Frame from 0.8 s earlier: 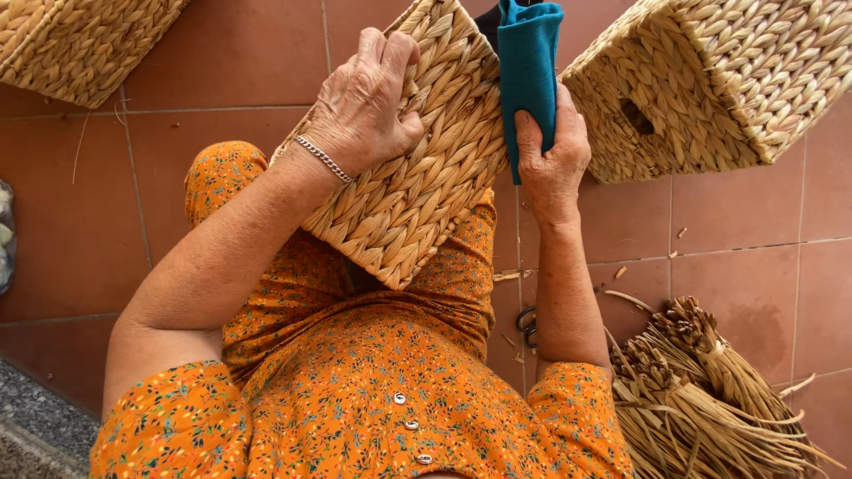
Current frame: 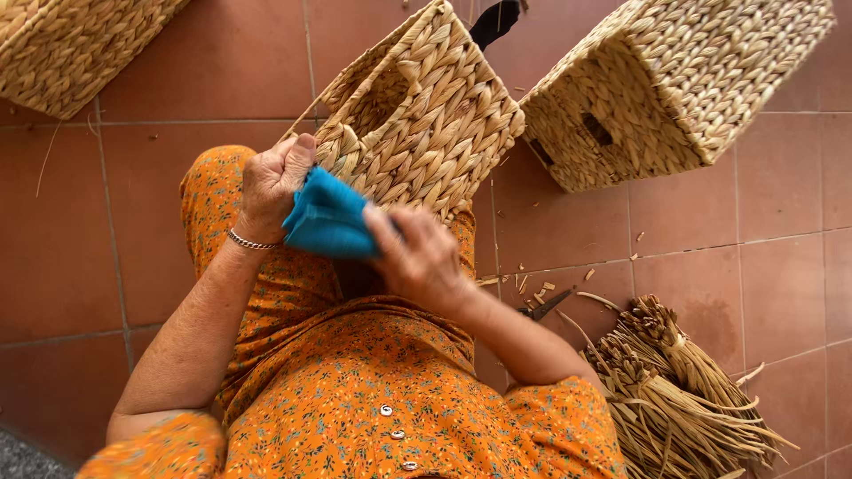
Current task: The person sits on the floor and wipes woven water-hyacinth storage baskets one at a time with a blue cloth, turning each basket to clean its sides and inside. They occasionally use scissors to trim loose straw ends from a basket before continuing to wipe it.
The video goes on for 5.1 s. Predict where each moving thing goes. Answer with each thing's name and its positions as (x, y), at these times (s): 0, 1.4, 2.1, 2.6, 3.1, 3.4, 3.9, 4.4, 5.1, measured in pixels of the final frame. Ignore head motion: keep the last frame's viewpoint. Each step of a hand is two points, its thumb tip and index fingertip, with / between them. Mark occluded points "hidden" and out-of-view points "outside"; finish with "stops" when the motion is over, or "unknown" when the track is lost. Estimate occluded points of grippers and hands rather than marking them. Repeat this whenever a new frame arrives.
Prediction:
woven water-hyacinth basket: (419, 120) (397, 120) (410, 124) (401, 151) (406, 123) (394, 144) (403, 106) (391, 145) (392, 140)
blue cloth: (330, 220) (304, 218) (338, 147) (503, 10) (319, 202) (484, 7) (322, 179) (439, 45) (479, 18)
left hand: (307, 136)/(306, 170) (274, 120)/(277, 126) (284, 122)/(287, 128) (309, 140)/(311, 145) (287, 121)/(290, 131) (303, 126)/(305, 132) (284, 106)/(287, 116) (314, 119)/(311, 131) (303, 114)/(306, 122)
right hand: (370, 251)/(374, 212) (347, 262)/(350, 221) (371, 207)/(386, 163) (492, 52)/(532, 29) (352, 243)/(363, 201) (478, 51)/(522, 25) (369, 221)/(369, 175) (441, 107)/(470, 68) (468, 66)/(504, 41)

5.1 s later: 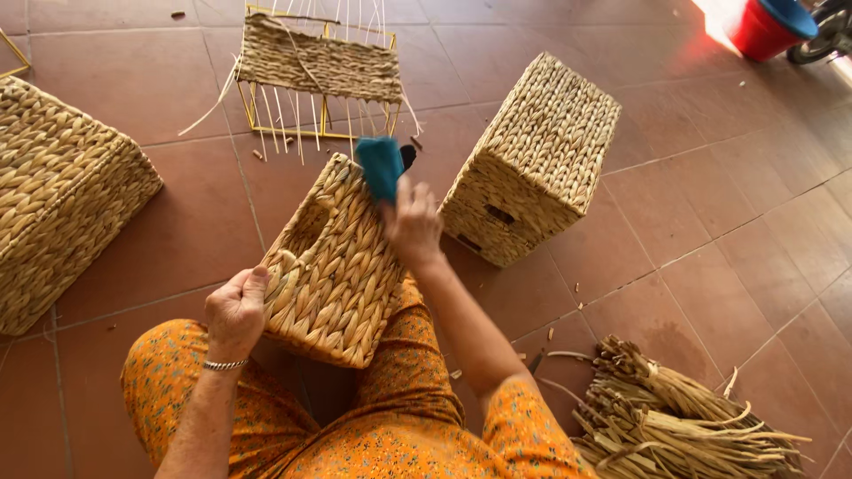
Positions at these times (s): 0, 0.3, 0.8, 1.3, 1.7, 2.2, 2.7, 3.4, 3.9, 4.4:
woven water-hyacinth basket: (338, 266) (337, 238) (316, 263) (322, 271) (332, 265) (325, 269) (320, 255) (325, 254) (322, 270) (333, 268)
blue cloth: (381, 168) (281, 321) (350, 191) (365, 171) (329, 259) (379, 171) (290, 277) (263, 305) (353, 216) (393, 185)
left hand: (261, 265)/(263, 271) (243, 261)/(243, 269) (230, 264)/(234, 280) (235, 277)/(238, 282) (237, 273)/(240, 276) (235, 277)/(237, 283) (220, 272)/(225, 276) (224, 279)/(230, 281) (233, 268)/(237, 283) (248, 275)/(250, 285)
right hand: (383, 199)/(403, 177) (322, 352)/(318, 312) (377, 231)/(381, 199) (378, 205)/(394, 188) (364, 302)/(360, 272) (382, 203)/(404, 178) (322, 307)/(324, 270) (308, 330)/(305, 292) (372, 259)/(386, 226) (398, 215)/(417, 193)

